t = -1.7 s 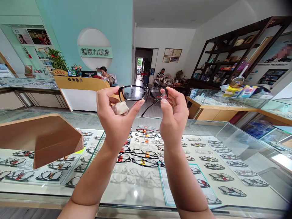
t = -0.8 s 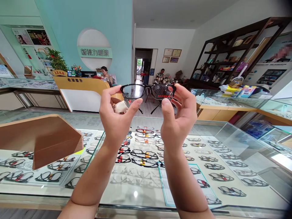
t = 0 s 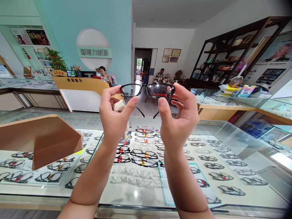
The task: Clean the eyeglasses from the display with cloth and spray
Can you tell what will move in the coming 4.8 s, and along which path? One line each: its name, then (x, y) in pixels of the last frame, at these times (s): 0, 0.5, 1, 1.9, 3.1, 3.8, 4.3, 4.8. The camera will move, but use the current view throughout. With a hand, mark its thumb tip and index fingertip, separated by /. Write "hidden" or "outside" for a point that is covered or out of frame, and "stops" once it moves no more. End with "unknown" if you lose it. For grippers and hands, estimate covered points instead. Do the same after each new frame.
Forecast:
left hand: (139, 97)/(122, 89) (138, 97)/(123, 88) (140, 98)/(116, 86) (138, 97)/(116, 85) (137, 97)/(115, 84) (137, 97)/(116, 85) (140, 100)/(114, 84) (138, 98)/(114, 80)
right hand: (160, 101)/(172, 85) (160, 101)/(173, 83) (159, 101)/(167, 85) (161, 102)/(168, 86) (159, 102)/(168, 82) (160, 103)/(169, 82) (161, 101)/(165, 84) (159, 104)/(173, 81)

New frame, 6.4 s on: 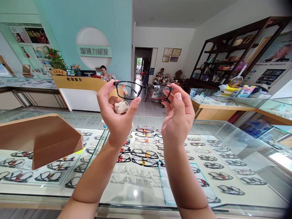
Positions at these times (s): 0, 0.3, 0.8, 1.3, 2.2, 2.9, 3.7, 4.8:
black-framed eyeglasses: (144, 91) (146, 93) (149, 94) (149, 94) (149, 94) (151, 95) (152, 97) (145, 103)
cream cleaning cloth: (121, 108) (122, 108) (123, 110) (124, 109) (124, 109) (126, 109) (129, 109) (128, 111)
left hand: (141, 102)/(114, 82) (143, 104)/(115, 81) (147, 109)/(115, 82) (145, 105)/(117, 80) (145, 106)/(118, 81) (147, 104)/(122, 83) (147, 107)/(125, 84) (147, 112)/(137, 77)
right hand: (177, 95)/(171, 86) (181, 94)/(174, 87) (184, 96)/(177, 88) (183, 97)/(176, 88) (186, 96)/(180, 90) (186, 95)/(178, 91) (187, 97)/(181, 94) (149, 105)/(146, 106)

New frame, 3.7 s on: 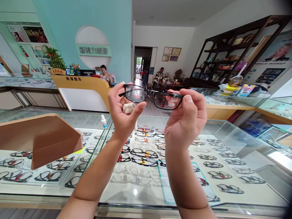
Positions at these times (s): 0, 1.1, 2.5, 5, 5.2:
black-framed eyeglasses: (151, 97) (145, 102) (151, 125) hidden hidden
clear-framed eyeglasses: hidden hidden hidden (159, 117) (146, 116)
cream cleaning cloth: (129, 109) (127, 110) hidden (143, 138) (136, 141)
left hand: (147, 107)/(124, 84) (147, 111)/(136, 77) (147, 126)/(145, 129) (159, 120)/(155, 122) (146, 119)/(143, 120)
right hand: (187, 97)/(180, 93) (148, 105)/(145, 105) (162, 112)/(173, 128) (189, 117)/(187, 118) (168, 118)/(166, 125)

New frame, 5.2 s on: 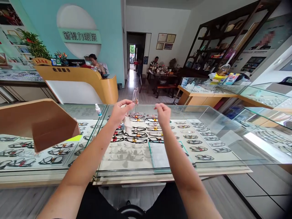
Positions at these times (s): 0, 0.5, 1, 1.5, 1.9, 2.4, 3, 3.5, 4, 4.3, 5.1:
clear-framed eyeglasses: (136, 100) (132, 111) (132, 112) (135, 113) (135, 113) (125, 110) (133, 111) (137, 111) (136, 112) stops
cream cleaning cloth: (127, 122) (114, 118) (110, 119) (115, 122) (118, 118) (111, 115) (116, 120) (113, 120) (114, 125) (113, 124) (111, 125)
left hand: (135, 103)/(133, 105) (132, 115)/(131, 116) (131, 113)/(130, 114) (132, 115)/(132, 118) (133, 116)/(133, 118) (126, 110)/(126, 111) (132, 115)/(132, 116) (125, 111)/(125, 113) (120, 119)/(123, 117) (118, 116)/(118, 115) (112, 113)/(113, 111)
right hand: (156, 102)/(155, 109) (132, 116)/(133, 120) (134, 115)/(134, 119) (139, 112)/(147, 106) (137, 114)/(146, 104) (141, 118)/(140, 108) (128, 122)/(129, 116) (131, 118)/(132, 113) (130, 118)/(131, 114) (129, 119)/(130, 115) (128, 120)/(130, 117)

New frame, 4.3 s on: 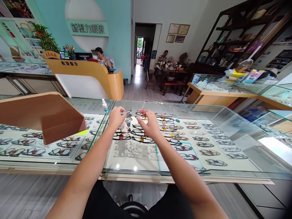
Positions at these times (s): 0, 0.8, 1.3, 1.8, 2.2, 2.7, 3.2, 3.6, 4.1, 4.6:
small white spray bottle: (105, 106) (105, 106) (105, 106) (104, 104) (105, 105) (111, 107) (125, 110) (125, 112) (127, 115) (129, 115)
left hand: (124, 113)/(125, 112) (119, 109)/(120, 108) (119, 109)/(120, 108) (112, 108)/(110, 103) (113, 110)/(110, 104) unknown
right hand: (137, 117)/(138, 113) (136, 119)/(138, 115) (136, 119)/(137, 115) (137, 119)/(138, 115) (137, 119)/(137, 115) (142, 114)/(141, 108) (144, 112)/(139, 112) (141, 114)/(136, 116) (139, 116)/(133, 118) (138, 117)/(132, 119)

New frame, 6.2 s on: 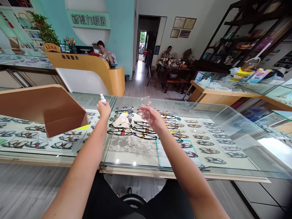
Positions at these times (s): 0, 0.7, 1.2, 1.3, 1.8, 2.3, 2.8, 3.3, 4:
cream cleaning cloth: (122, 121) (122, 121) (124, 120) (123, 120) (125, 113) (131, 113) (135, 114) stops
left hand: (107, 103)/(105, 102) (108, 102)/(101, 95) (124, 118)/(125, 115) (123, 115)/(124, 113) (130, 105)/(127, 105) (131, 102)/(133, 105) (135, 104)/(136, 108) (134, 101)/(134, 106) (137, 102)/(134, 107)

